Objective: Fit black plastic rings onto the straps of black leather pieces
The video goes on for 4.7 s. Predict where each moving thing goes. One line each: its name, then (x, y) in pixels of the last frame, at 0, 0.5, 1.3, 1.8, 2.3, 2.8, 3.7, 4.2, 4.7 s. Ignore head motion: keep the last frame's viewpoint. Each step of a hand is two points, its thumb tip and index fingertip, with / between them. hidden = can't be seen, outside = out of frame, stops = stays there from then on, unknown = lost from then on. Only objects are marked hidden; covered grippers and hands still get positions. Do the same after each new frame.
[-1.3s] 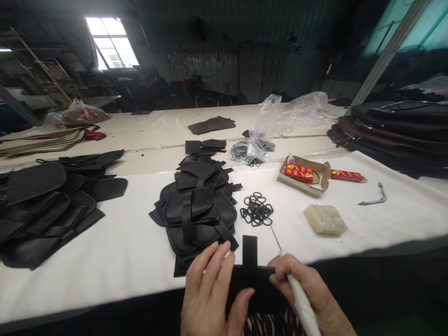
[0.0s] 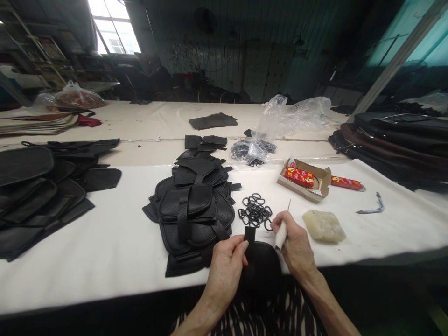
white-handled awl: (282, 231) (282, 243) (293, 251) (291, 251) (291, 256) (282, 260) (271, 272) (275, 271) (259, 325)
black leather piece with strap: (259, 269) (263, 276) (251, 269) (249, 271) (247, 273) (247, 279) (244, 290) (241, 262) (239, 261)
black plastic D-ring: hidden (263, 233) (258, 251) (257, 249) (254, 257) (251, 254) (242, 257) hidden hidden
left hand: (246, 240)/(246, 261) (253, 248)/(260, 257) (248, 253)/(259, 260) (246, 254)/(256, 258) (243, 258)/(257, 263) (243, 257)/(252, 260) (241, 258)/(244, 253) (236, 253)/(251, 275) (246, 260)/(249, 271)
right hand: (275, 228)/(276, 230) (274, 242)/(273, 240) (268, 253)/(271, 251) (265, 252)/(273, 248) (264, 261)/(273, 256) (255, 260)/(265, 257) (249, 258)/(260, 265) (255, 249)/(265, 258) (252, 303)/(242, 322)

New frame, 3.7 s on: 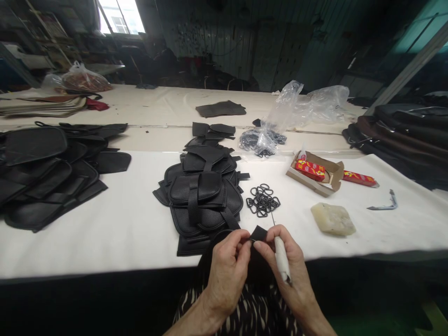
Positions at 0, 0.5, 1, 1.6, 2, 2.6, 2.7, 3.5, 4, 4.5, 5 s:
white-handled awl: (281, 257) (286, 256) (269, 303) (275, 284) (274, 286) (270, 285) (270, 285) (293, 283) (283, 260) (293, 266) (289, 318)
black leather piece with strap: (253, 271) (252, 246) (250, 245) (250, 252) (251, 255) (251, 254) (251, 254) (249, 253) (253, 255) (254, 249) (254, 246)
black plastic D-ring: (251, 242) hidden hidden hidden hidden hidden hidden (248, 277) (246, 286) hidden hidden
left hand: (250, 242)/(253, 238) (246, 237)/(260, 258) (256, 244)/(259, 254) (250, 254)/(258, 256) (257, 261)/(260, 263) (257, 261)/(262, 263) (257, 261)/(262, 265) (250, 252)/(258, 260) (249, 258)/(254, 266) (251, 255)/(254, 258) (251, 250)/(257, 259)
right hand: (259, 243)/(270, 250) (266, 235)/(276, 243) (262, 283)/(252, 298) (259, 264)/(264, 270) (261, 266)/(267, 275) (259, 264)/(264, 279) (259, 264)/(264, 276) (282, 260)/(286, 264) (267, 239)/(277, 249) (275, 242)/(285, 251) (274, 285)/(277, 292)

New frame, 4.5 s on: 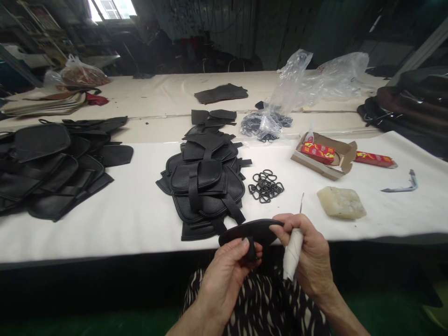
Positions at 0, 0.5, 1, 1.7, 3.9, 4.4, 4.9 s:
white-handled awl: (293, 250) (288, 298) (269, 293) (273, 295) (379, 199) (404, 247) (321, 239)
left hand: (250, 240)/(254, 243) (250, 235)/(256, 244) (252, 236)/(253, 245) (251, 237)/(252, 247) (259, 238)/(261, 237) stops
right hand: (275, 227)/(285, 235) (274, 268)/(275, 274) (259, 268)/(258, 276) (258, 271)/(262, 280) (356, 189)/(360, 205) (361, 223)/(355, 237) (298, 223)/(296, 242)

